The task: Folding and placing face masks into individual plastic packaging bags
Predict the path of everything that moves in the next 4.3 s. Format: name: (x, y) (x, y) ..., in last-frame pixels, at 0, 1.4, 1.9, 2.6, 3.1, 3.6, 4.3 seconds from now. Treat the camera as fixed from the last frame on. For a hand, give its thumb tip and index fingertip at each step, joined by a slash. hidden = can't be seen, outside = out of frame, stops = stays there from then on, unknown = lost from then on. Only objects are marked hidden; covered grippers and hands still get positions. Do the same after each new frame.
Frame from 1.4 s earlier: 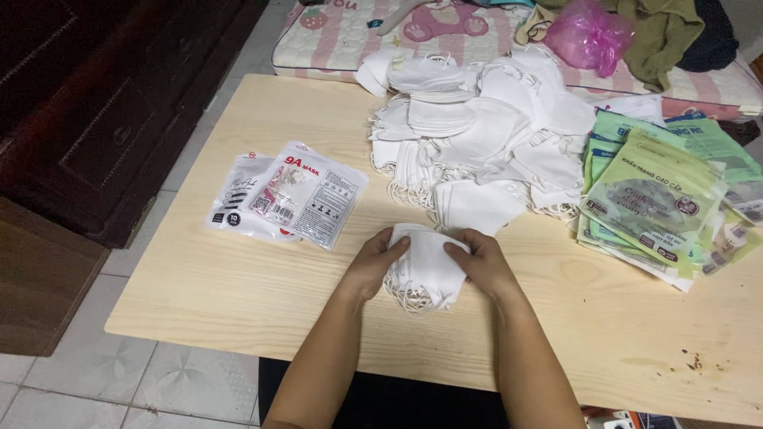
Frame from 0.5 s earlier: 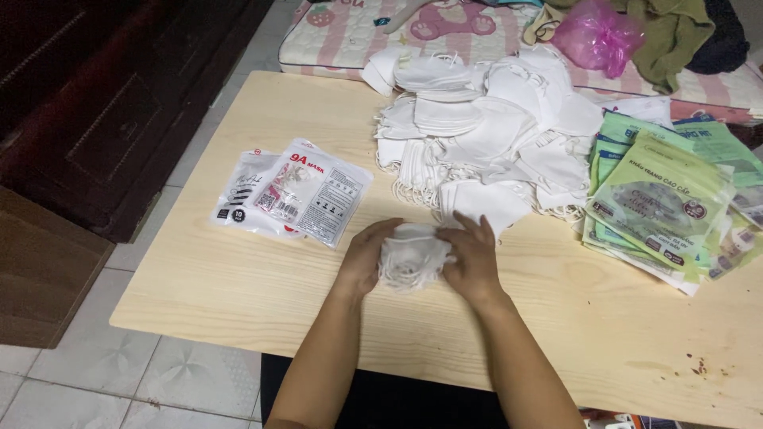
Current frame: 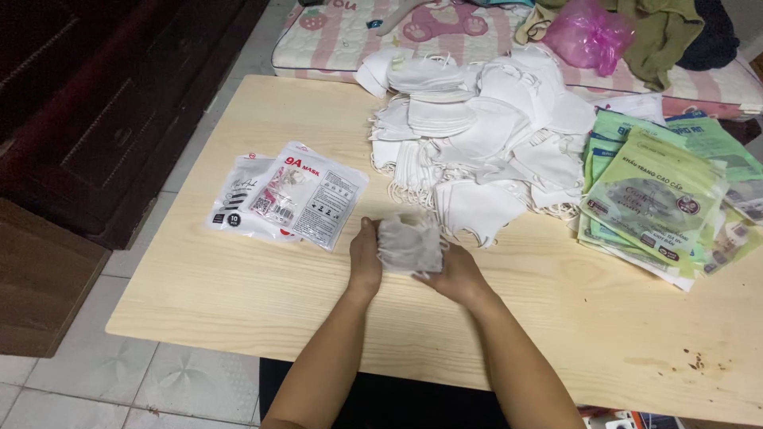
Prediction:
stack of white face masks: (410, 245) (408, 243) (393, 273) stops
left hand: (364, 217)/(392, 220) (374, 212)/(377, 198) (364, 210)/(388, 230) stops
right hand: (409, 280)/(424, 242) (416, 256)/(425, 233) (400, 277)/(401, 259) (406, 273)/(402, 257) (405, 271)/(400, 256) (407, 271)/(400, 256) (418, 259)/(406, 242)

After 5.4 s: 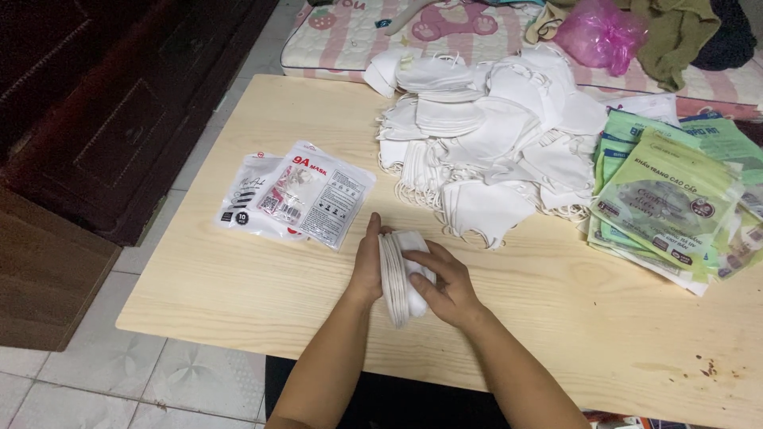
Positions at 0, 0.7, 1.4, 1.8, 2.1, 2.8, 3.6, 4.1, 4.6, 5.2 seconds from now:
stack of white face masks: (403, 276) (403, 277) (401, 276) (402, 276) (404, 276) (405, 274) (422, 239) (400, 282) (399, 293) (356, 282)
white face mask: hidden hidden hidden hidden hidden hidden (449, 300) (449, 300) (464, 257) (463, 232)
left hand: (377, 213)/(394, 235) (377, 212)/(394, 235) (376, 211)/(393, 234) (378, 211)/(393, 236) (377, 212)/(393, 234) (377, 212)/(396, 233) (430, 266)/(421, 243) (402, 308)/(395, 283) (375, 359)/(356, 321) (374, 306)/(374, 300)
right hand: (414, 275)/(405, 254) (410, 276)/(406, 252) (413, 274)/(401, 258) (417, 272)/(407, 251) (406, 283)/(403, 255) (406, 281)/(407, 244) (442, 256)/(447, 231) (427, 300)/(432, 257) (440, 304)/(438, 266) (479, 256)/(471, 241)

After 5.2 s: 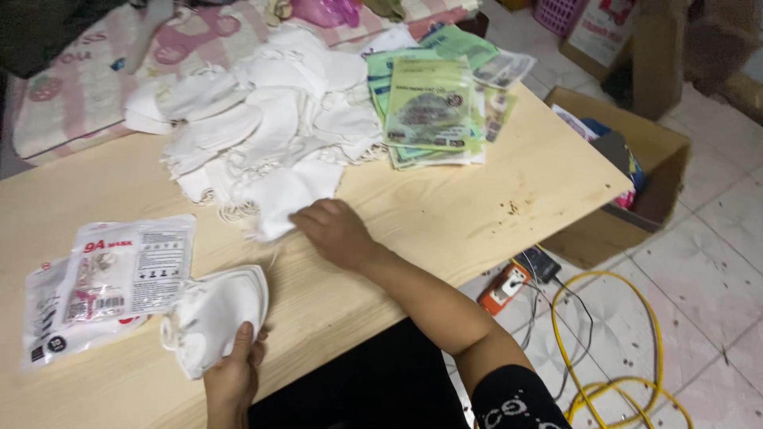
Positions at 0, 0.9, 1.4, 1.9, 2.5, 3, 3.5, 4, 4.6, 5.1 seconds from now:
stack of white face masks: (217, 317) (223, 317) (115, 388) (349, 340) (401, 269) (324, 307) (319, 305) (279, 348) (143, 383) (84, 288)
light green plastic mask bag: (429, 104) (427, 130) (258, 297) (263, 290) (268, 299) (274, 319) (274, 321) (299, 345) (153, 364) (88, 281)
white face mask: (279, 214) (306, 218) stops
left hand: (248, 326)/(248, 320) (249, 328)/(268, 342) (166, 393)/(174, 407) (300, 368)/(311, 352) (338, 286)/(311, 242) (321, 310)/(315, 295) (276, 316)/(272, 302) (365, 368)/(355, 338) (139, 406)/(150, 408) (125, 339)/(124, 290)
right hand: (306, 226)/(291, 218) (423, 167)/(412, 148) (235, 355)/(225, 305) (362, 342)/(350, 307) (400, 271)/(412, 255) (338, 311)/(333, 286) (335, 316)/(322, 309) (294, 336)/(287, 331) (306, 306)/(302, 300) (318, 241)/(327, 226)

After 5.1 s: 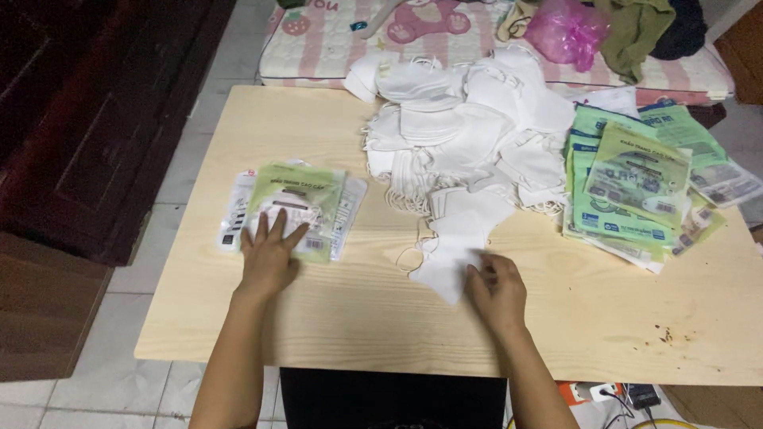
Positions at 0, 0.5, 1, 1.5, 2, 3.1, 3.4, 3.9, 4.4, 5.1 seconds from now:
white face mask: (459, 238) (461, 239) (413, 326) (393, 315) (382, 299) hidden hidden hidden hidden hidden
white face mask: (439, 272) (439, 272) (439, 272) (436, 272) (430, 336) (390, 314) (380, 303) hidden hidden hidden
white face mask: hidden hidden (476, 213) (476, 213) (476, 213) (466, 220) (436, 272) (402, 304) (401, 307) hidden
white face mask: hidden hidden hidden hidden hidden hidden (469, 216) (469, 216) (459, 221) (401, 305)
left hand: (293, 265)/(307, 228) (379, 294)/(379, 276) (392, 304)/(406, 293) (373, 299)/(380, 288) (369, 297)/(379, 285) (361, 296)/(372, 297) (359, 284)/(372, 284) (375, 285)/(386, 281) stops
right hand: (470, 269)/(482, 259) (465, 251)/(494, 226) (420, 313)/(421, 316) (447, 267)/(462, 252) (426, 309)/(425, 310) (480, 222)/(489, 212) (455, 258)/(463, 256) (417, 288)/(422, 282) (469, 223)/(475, 214) (414, 288)/(415, 285)

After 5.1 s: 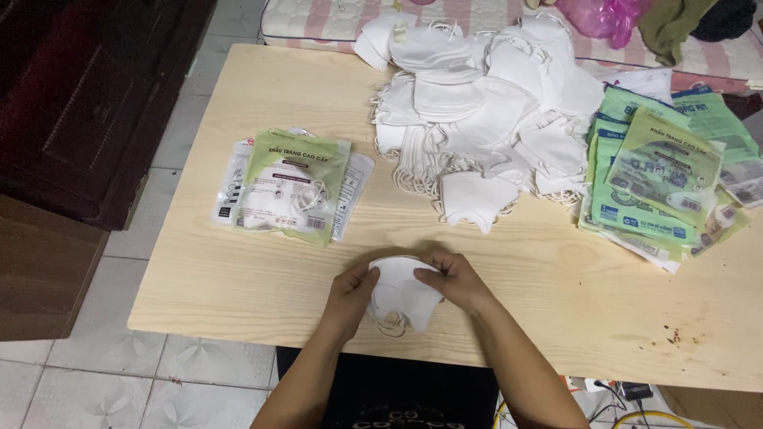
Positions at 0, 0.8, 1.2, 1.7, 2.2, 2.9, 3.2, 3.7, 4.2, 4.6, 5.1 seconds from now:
white face mask: (478, 199) (466, 206) (398, 287) (406, 298) hidden hidden hidden hidden hidden hidden hidden
white face mask: hidden hidden (474, 202) (461, 200) (451, 240) (404, 301) (402, 292) hidden hidden hidden hidden
white face mask: hidden hidden hidden hidden (473, 194) (448, 201) (446, 205) (399, 292) (409, 293) (416, 293) (416, 293)
left hand: (377, 267)/(385, 262) (366, 268)/(374, 262) (370, 260)/(382, 256) (376, 275)/(382, 267) (370, 268)/(376, 260) (378, 275)/(382, 267) (372, 274)/(374, 267) (376, 267)/(381, 259) (396, 278)/(396, 260) stops
right hand: (417, 274)/(418, 270) (480, 213)/(486, 204) (411, 278)/(413, 256) (477, 201)/(484, 171) (476, 226)/(477, 214) (452, 207)/(454, 186) (457, 198)/(456, 189) (409, 266)/(409, 261) (423, 252)/(422, 255) (524, 200)/(539, 173) (527, 213)/(523, 202)

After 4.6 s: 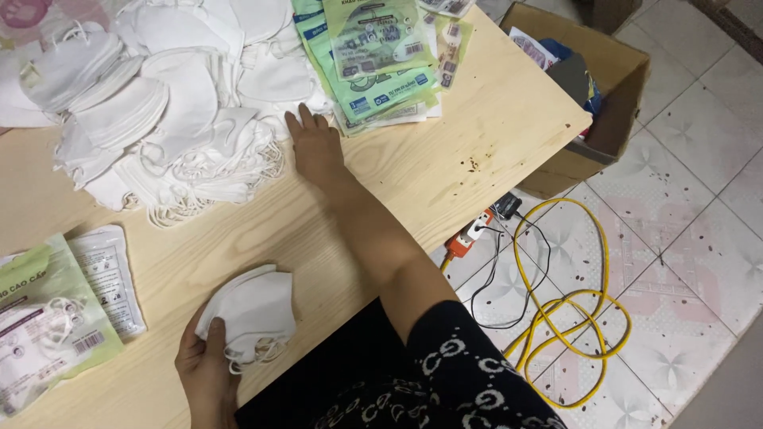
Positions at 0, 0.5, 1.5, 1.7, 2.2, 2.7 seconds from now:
white face mask: (254, 312) (255, 312) (254, 315) (253, 315) (259, 315) (232, 308)
white face mask: (312, 113) (321, 124) (314, 145) (314, 151) (303, 177) (301, 157)
left hand: (218, 321)/(209, 302) (220, 322)/(211, 304) (219, 325)/(207, 307) (216, 324)/(207, 305) (221, 321)/(212, 305) (191, 319)/(185, 303)
right hand: (298, 147)/(288, 113) (315, 153)/(305, 146) (311, 171)/(319, 156) (305, 181)/(315, 175) (319, 204)/(324, 157) (310, 178)/(314, 132)

